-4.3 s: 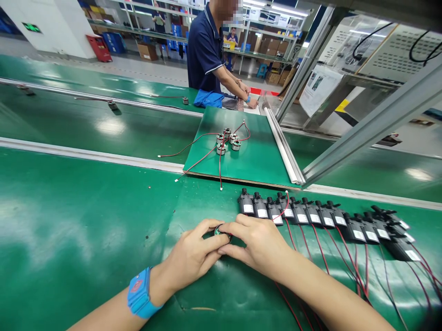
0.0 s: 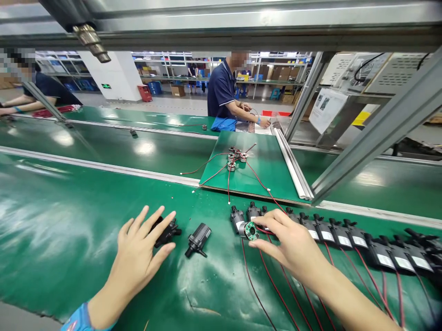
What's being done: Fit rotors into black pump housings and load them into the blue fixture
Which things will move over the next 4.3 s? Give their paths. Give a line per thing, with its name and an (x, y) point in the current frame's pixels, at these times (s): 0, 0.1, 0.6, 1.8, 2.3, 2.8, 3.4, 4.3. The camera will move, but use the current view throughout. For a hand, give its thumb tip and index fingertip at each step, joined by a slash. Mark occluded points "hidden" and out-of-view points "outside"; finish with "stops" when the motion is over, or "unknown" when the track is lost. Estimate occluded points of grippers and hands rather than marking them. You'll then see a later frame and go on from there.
black pump housing: (199, 239) (199, 239) (224, 253) (213, 246) (209, 237) (228, 223) stops
black pump housing: (166, 231) (163, 228) (163, 228) (163, 228) (163, 228) (180, 225) (196, 223) (211, 233)
black pump housing: (106, 255) (108, 255) (118, 252) stops
rotor with green board and red wire: (251, 231) (252, 232) (243, 252) hidden hidden hidden hidden hidden
rotor with green board and red wire: (243, 157) (243, 157) (243, 157) (243, 157) (243, 157) (243, 157) (242, 156) (214, 221)
left hand: (173, 240)/(175, 215) (183, 237)/(181, 215) (228, 262)/(228, 240) (218, 252)/(219, 231) (213, 246)/(210, 234) (185, 215)/(175, 206) (202, 228)/(201, 212) (214, 242)/(210, 211)
right hand: (254, 241)/(253, 222) (253, 244)/(252, 224) (244, 270)/(244, 244) (290, 274)/(264, 256) unknown

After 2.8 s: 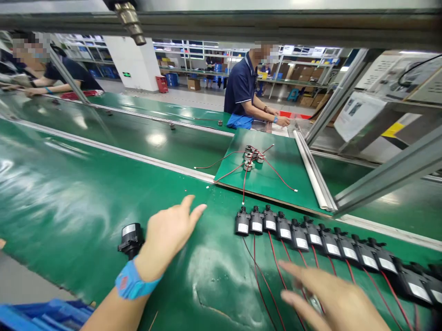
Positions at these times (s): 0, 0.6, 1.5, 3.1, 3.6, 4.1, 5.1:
black pump housing: (197, 220) (212, 220) (226, 232) (217, 240) (226, 222) (229, 219) (229, 219)
black pump housing: (131, 239) (131, 239) (131, 239) (131, 239) (131, 239) (160, 234) (209, 225)
rotor with green board and red wire: (260, 157) (260, 156) (233, 220) hidden hidden hidden hidden
left hand: (201, 210)/(191, 199) (216, 226)/(216, 209) (229, 241)/(226, 209) (215, 248)/(226, 233) (216, 225)/(228, 208) unknown
right hand: (290, 294)/(280, 267) (262, 159)/(261, 154) (234, 227)/(230, 210) (235, 217)/(230, 227) unknown

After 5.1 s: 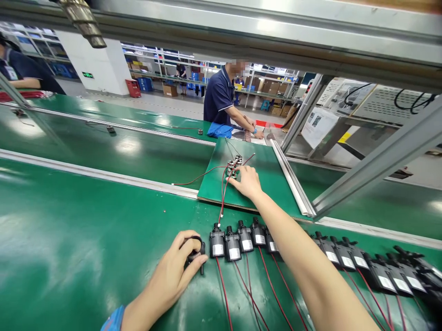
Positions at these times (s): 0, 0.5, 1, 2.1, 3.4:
black pump housing: (195, 253) (205, 265) (207, 286) (200, 279) (199, 240)
rotor with green board and red wire: (233, 174) (231, 217) (209, 277) (201, 270) hidden
left hand: (201, 255)/(200, 254) (210, 285)/(205, 239) (214, 308)/(207, 233) (206, 286)/(210, 279) (196, 250)/(205, 230)
right hand: (228, 179)/(235, 173) (234, 219)/(230, 211) (216, 293)/(204, 267) (202, 293)/(201, 267) (241, 273)/(232, 249)

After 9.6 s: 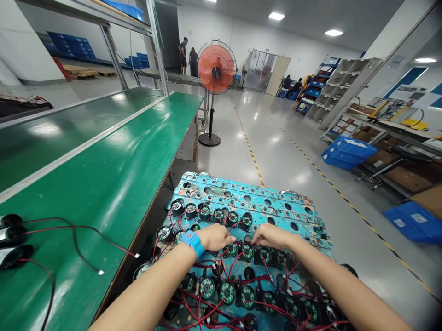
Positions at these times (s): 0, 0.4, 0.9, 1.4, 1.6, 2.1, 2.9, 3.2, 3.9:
bunch of black pumps with red wires: (10, 241) (10, 241) (10, 241) (27, 228) (17, 230) (13, 232) (39, 201) (178, 154) (263, 224)
left hand: (235, 239)/(227, 245) (196, 318)/(202, 291) outside outside outside outside (44, 233)/(22, 221) (134, 248)/(161, 226) unknown
right hand: (260, 244)/(251, 245) (254, 234)/(246, 230) outside outside/(4, 219) (7, 231)/outside outside (4, 221)/(42, 187) (165, 157)/(180, 148) (260, 219)/(274, 227)

